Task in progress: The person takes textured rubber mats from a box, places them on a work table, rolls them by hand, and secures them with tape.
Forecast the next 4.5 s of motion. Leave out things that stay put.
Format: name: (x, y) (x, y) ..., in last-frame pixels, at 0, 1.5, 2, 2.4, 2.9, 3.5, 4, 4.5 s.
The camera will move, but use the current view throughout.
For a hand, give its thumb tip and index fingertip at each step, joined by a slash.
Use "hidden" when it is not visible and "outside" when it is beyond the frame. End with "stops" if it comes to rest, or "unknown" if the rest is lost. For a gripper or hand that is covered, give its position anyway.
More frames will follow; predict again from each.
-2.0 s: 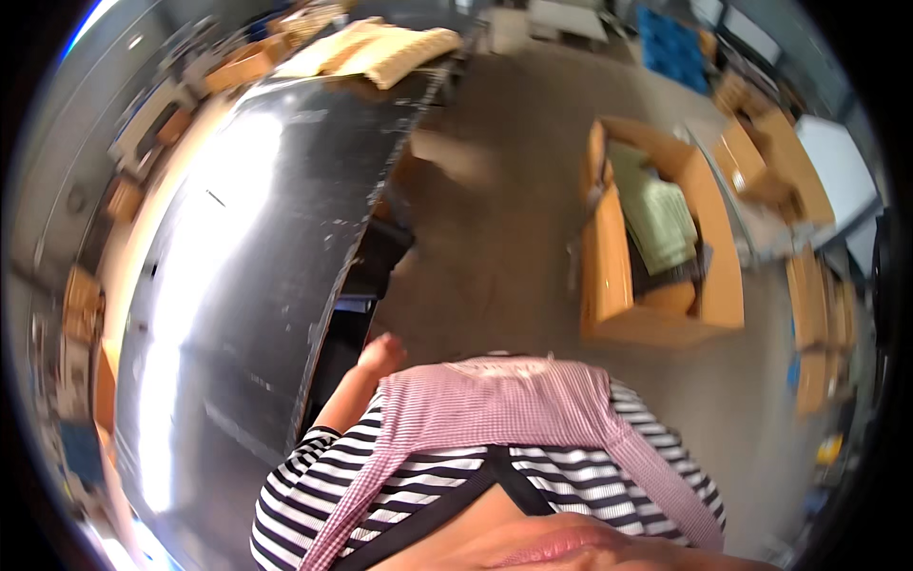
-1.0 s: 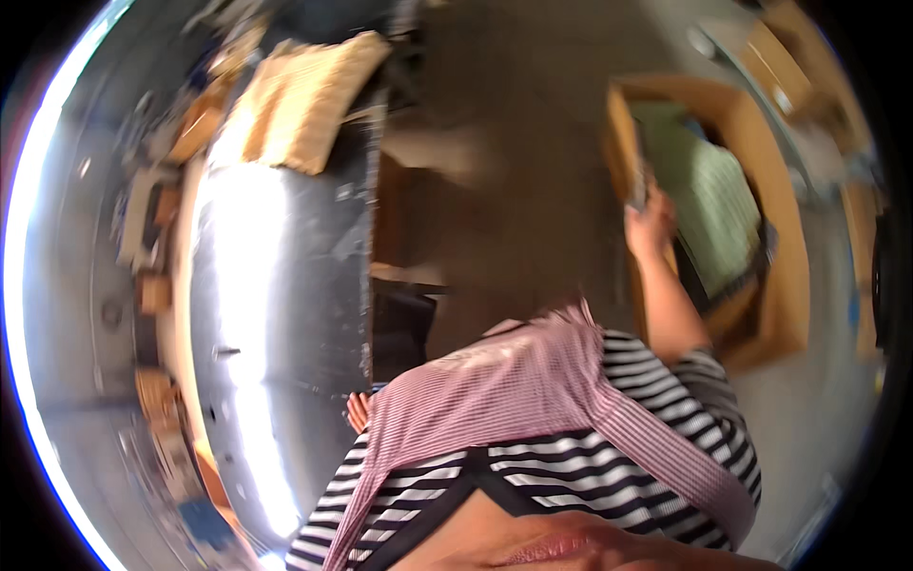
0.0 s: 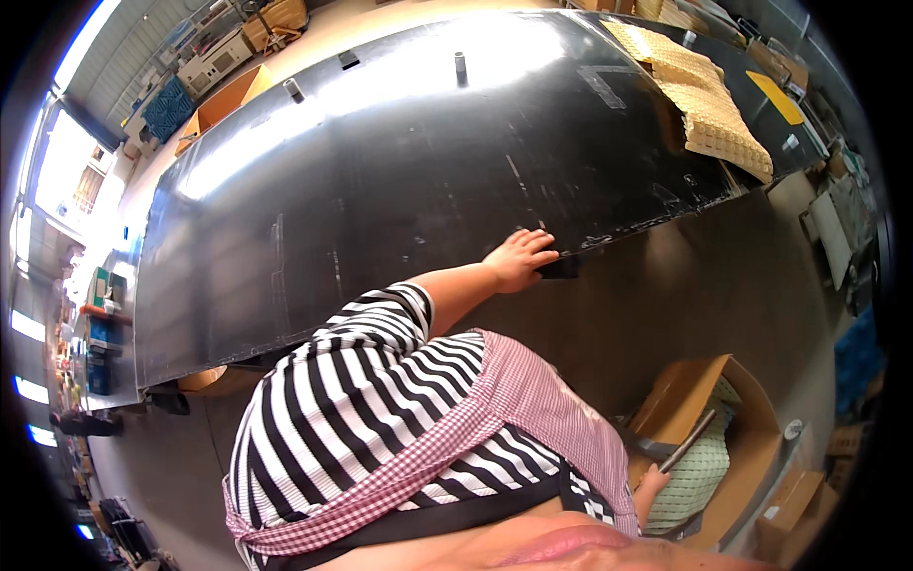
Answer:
cart with large cardboard box: (706, 450) (516, 538) (435, 545) outside outside outside outside outside
green textured rubber mat: (695, 468) (528, 523) (451, 526) (380, 563) (341, 570) (341, 556) (401, 570) outside
left hand: (538, 278)/(556, 253) (207, 359)/(199, 338) (191, 370)/(180, 342) (205, 427)/(197, 400) (200, 484)/(210, 480) (174, 453)/(179, 442) (208, 479)/(218, 474) (210, 462)/(224, 449)
right hand: (654, 463)/(660, 468) outside outside outside (278, 569)/outside (269, 555)/(285, 570) (307, 546)/(323, 558) (398, 538)/(420, 548)

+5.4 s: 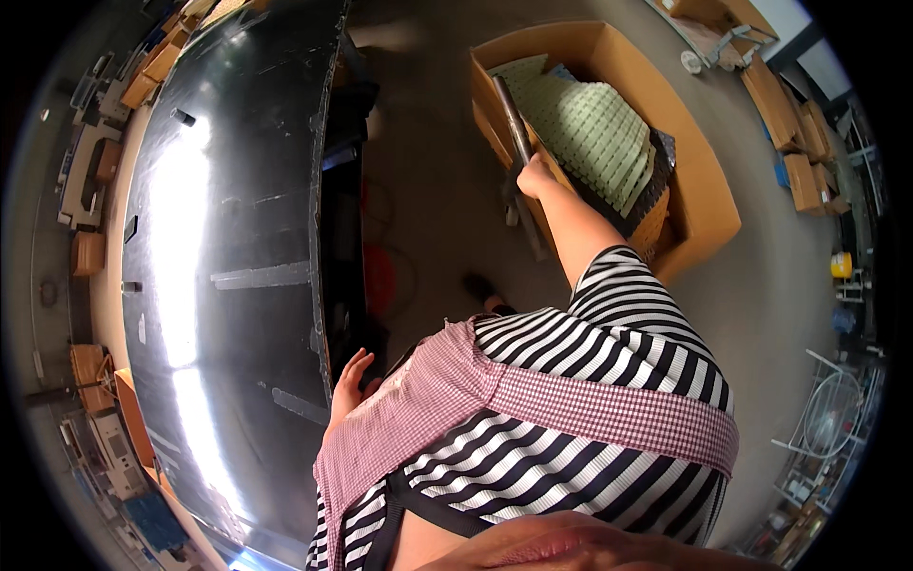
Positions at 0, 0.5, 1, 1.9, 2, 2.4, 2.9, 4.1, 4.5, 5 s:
cart with large cardboard box: (602, 154) (559, 94) hidden hidden hidden hidden hidden hidden (537, 122) (537, 122)
white tape roll: outside outside outside outside outside outside outside outside outside (349, 432)
green textured rubber mat: (585, 131) (583, 110) hidden hidden hidden hidden hidden hidden hidden (576, 91)
left hand: (380, 381)/(372, 353) (386, 319)/(372, 290) (378, 387)/(358, 368) outside outside outside outside outside outside (312, 438)/(305, 441)
right hand: (528, 174)/(537, 164) (515, 145)/(523, 146) (501, 97)/(513, 80) outside outside outside outside outside (368, 564)/(393, 565) (347, 411)/(353, 417)

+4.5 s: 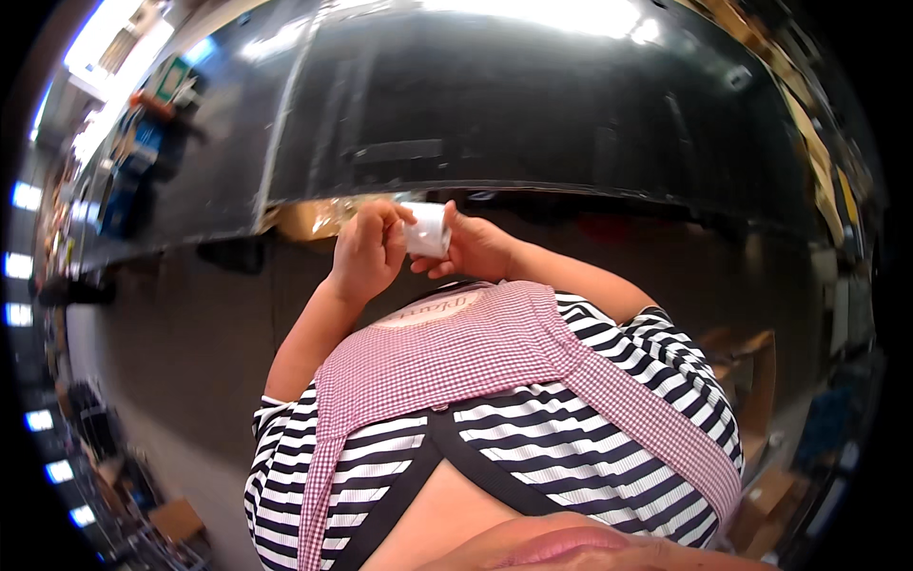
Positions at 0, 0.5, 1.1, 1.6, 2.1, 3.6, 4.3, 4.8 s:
white tape roll: (425, 230) (658, 234) (714, 218) (775, 208) (770, 200) (764, 195) (769, 200) (772, 204)
left hand: (402, 221)/(395, 219) (643, 197)/(647, 191) (689, 174)/(691, 169) (683, 188)/(685, 179) stops
right hand: (454, 197)/(412, 227) (658, 237)/(626, 232) (722, 222)/(703, 218) (776, 208)/(769, 212) (760, 199)/(767, 210) (759, 197)/(772, 206) (761, 203)/(779, 210) (765, 198)/(781, 205)

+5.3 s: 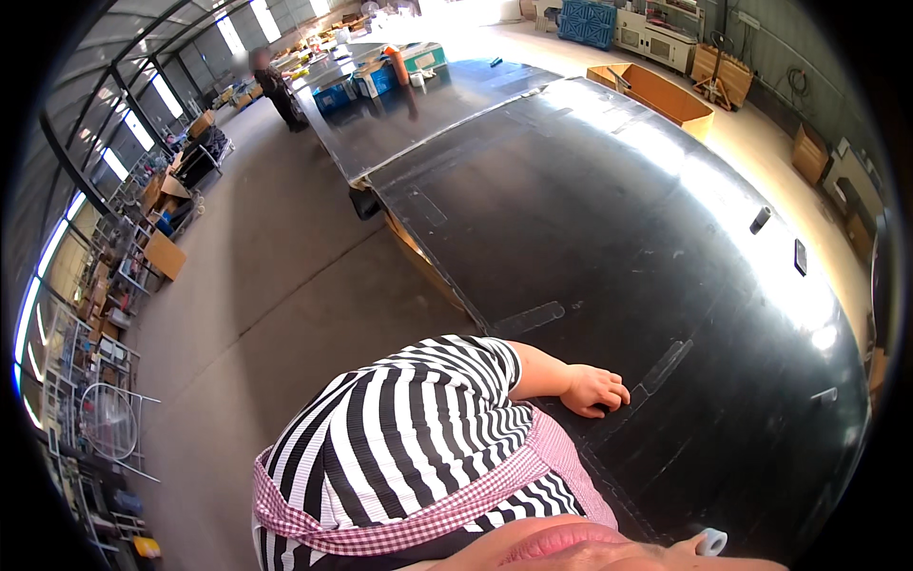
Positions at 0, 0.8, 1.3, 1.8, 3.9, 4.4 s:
left hand: (600, 416)/(607, 409) (600, 415)/(608, 409) (599, 414)/(607, 409) (597, 401)/(607, 399) (653, 501)/(665, 507) (635, 536)/(647, 537)
right hand: (712, 532)/(719, 554) (711, 534)/(718, 554) (708, 533)/(718, 551) (694, 535)/(702, 566) outside outside

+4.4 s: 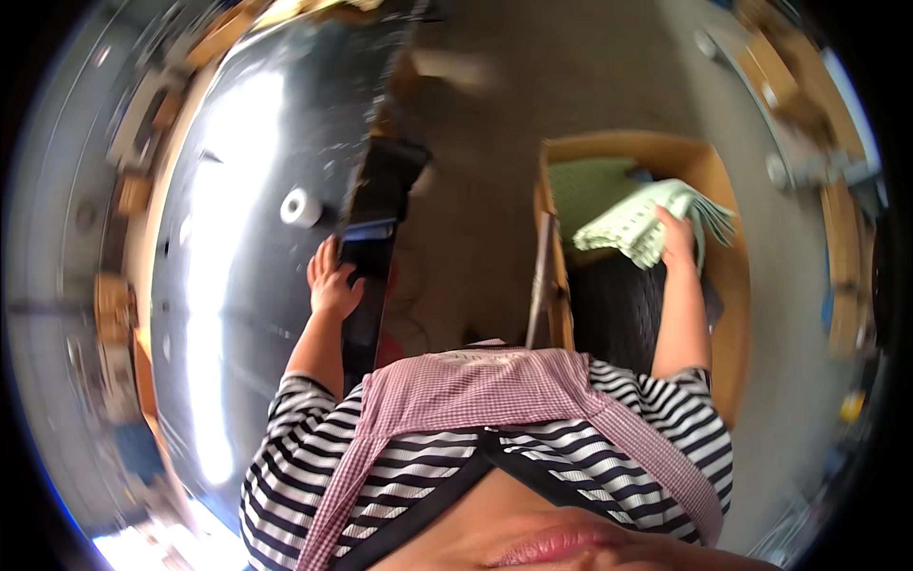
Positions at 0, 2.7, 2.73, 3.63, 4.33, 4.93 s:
green textured rubber mat: (649, 221) (256, 399) (257, 399) (253, 405) (253, 419) (251, 420)
stack of green rubber mats: (663, 224) (270, 409) (270, 409) (323, 436) (304, 445) (304, 445)
left hand: (358, 282)/(352, 270) (283, 458)/(276, 459) (279, 458)/(271, 458) (299, 465)/(284, 473) (311, 466)/(306, 456) (285, 453)/(277, 446)
right hand: (656, 207)/(657, 200) (306, 344)/(304, 319) (304, 347)/(304, 322) (304, 372)/(285, 339) (287, 358)/(287, 358) (285, 393)/(269, 391)

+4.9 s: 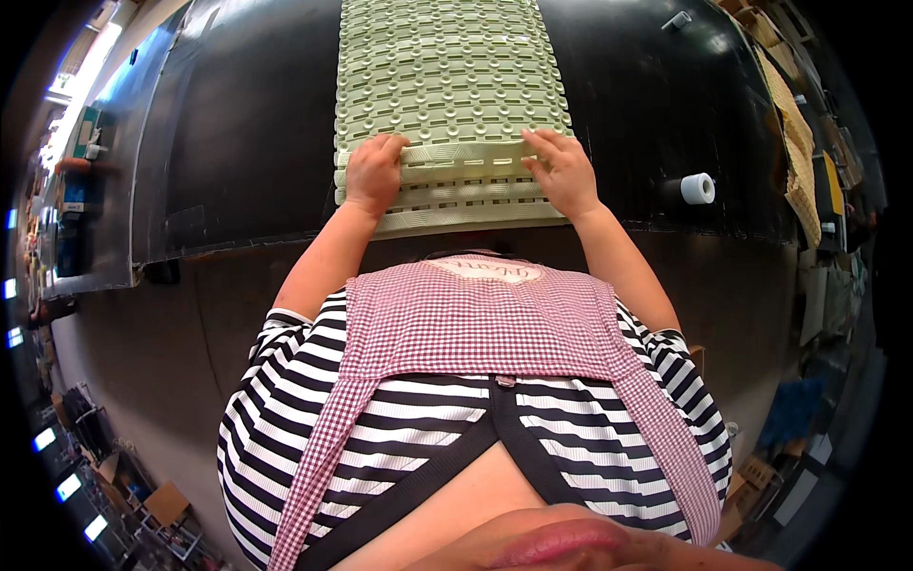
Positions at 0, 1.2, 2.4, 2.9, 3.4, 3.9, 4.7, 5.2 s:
green textured rubber mat: (449, 93) (452, 104) (450, 79) (435, 72) (437, 35) (456, 37) (436, 17) (441, 94)
left hand: (396, 151)/(405, 137) (413, 185)/(410, 177) (398, 151)/(397, 141) (414, 162)/(412, 136) (414, 83)/(409, 82) (426, 113)/(408, 88) (420, 74)/(412, 57) (462, 188)/(445, 144)
right hand: (528, 159)/(525, 133) (520, 176)/(516, 163) (523, 136)/(520, 126) (523, 157)/(523, 133) (515, 81)/(518, 75) (486, 121)/(503, 72) (492, 66)/(494, 47) (524, 179)/(524, 147)

